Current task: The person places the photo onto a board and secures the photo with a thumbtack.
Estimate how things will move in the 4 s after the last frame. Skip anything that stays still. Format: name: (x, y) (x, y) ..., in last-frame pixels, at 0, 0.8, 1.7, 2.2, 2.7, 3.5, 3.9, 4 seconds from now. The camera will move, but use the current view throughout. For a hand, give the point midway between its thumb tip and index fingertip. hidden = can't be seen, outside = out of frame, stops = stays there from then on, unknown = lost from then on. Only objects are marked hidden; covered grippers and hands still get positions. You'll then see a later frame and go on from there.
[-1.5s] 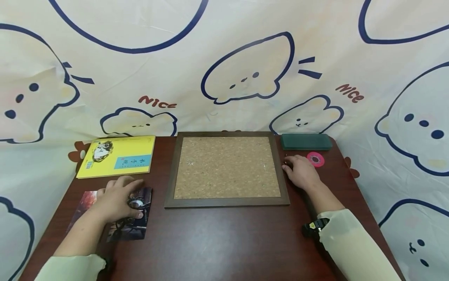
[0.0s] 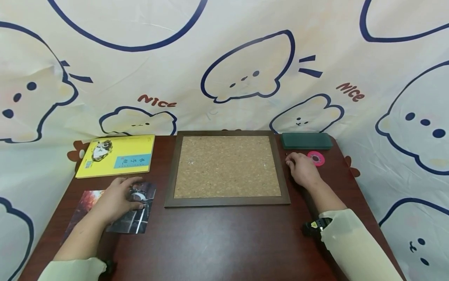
motorcycle photo: (133, 209) (136, 197) (157, 179) (167, 175) (177, 170) (193, 164) (197, 163) (198, 163)
small metal thumbtack: (286, 160) (284, 157) (277, 156) (269, 155) (261, 154) (249, 152) (243, 151) (243, 151)
left hand: (138, 193) (130, 178) (145, 163) (156, 160) (166, 157) (182, 152) (187, 151) (188, 152)
right hand: (283, 161) (280, 158) (274, 156) (267, 154) (258, 154) (245, 152) (240, 151) (239, 151)

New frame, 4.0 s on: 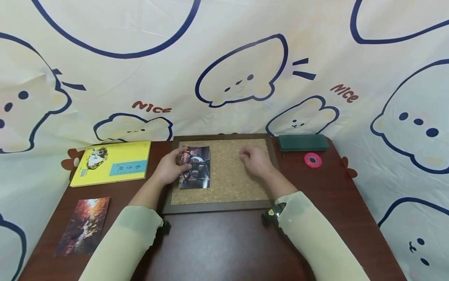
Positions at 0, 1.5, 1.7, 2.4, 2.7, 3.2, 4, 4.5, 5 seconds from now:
small metal thumbtack: (240, 154) (219, 153) (215, 152) (204, 152) (202, 152) stops
right hand: (236, 155) (214, 154) (211, 153) (198, 151) (197, 151) stops

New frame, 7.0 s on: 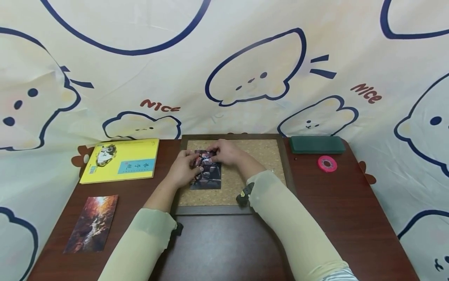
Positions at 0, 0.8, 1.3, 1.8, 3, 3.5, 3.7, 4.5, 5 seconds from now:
left hand: (195, 161) (195, 161) (193, 162) (188, 169) (153, 174) (138, 182) (131, 185) (103, 196) (96, 203)
right hand: (202, 155) (211, 158) (222, 159) (242, 163) (283, 164) (292, 162) (294, 161) (290, 158) (289, 159)

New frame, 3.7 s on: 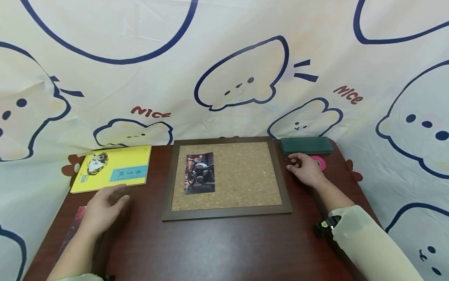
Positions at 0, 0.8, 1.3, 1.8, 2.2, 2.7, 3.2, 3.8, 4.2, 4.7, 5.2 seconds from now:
autumn landscape photo: (74, 226) (87, 232) (88, 231) (96, 231) (101, 228) (109, 222) (120, 212) (139, 203) (153, 197) (169, 189) (183, 185)
small metal thumbtack: (286, 160) (285, 159) (283, 160) (284, 161) (284, 161) (283, 162) (283, 161) (281, 160) (278, 160) (274, 160) (270, 160)
left hand: (123, 191) (95, 203) (88, 211) (91, 214) (94, 209) (103, 202) (116, 192) (134, 182) (145, 176) (161, 170) (175, 166)
right hand: (284, 162) (280, 159) (280, 160) (280, 161) (281, 161) (280, 162) (280, 161) (278, 160) (275, 161) (272, 160) (267, 161)

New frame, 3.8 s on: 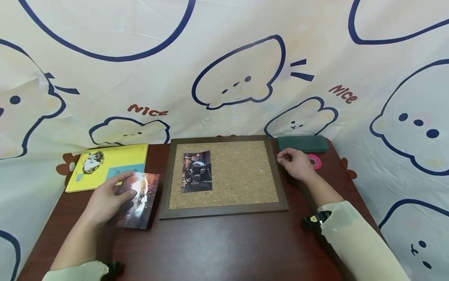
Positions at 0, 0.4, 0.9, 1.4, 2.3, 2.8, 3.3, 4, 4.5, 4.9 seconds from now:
autumn landscape photo: (137, 201) (151, 195) (167, 186) (181, 182) (202, 175) (214, 174) (225, 172) (234, 169) stops
small metal thumbtack: (278, 158) (275, 158) (271, 159) (267, 159) (257, 156) (251, 156) (245, 154) (239, 152) (236, 151) (234, 151)
left hand: (131, 181) (142, 174) (158, 169) (172, 165) (191, 161) (203, 160) (214, 159) (224, 159) stops
right hand: (275, 158) (272, 159) (268, 159) (264, 159) (253, 157) (247, 157) (242, 155) (234, 153) (231, 153) (230, 154)

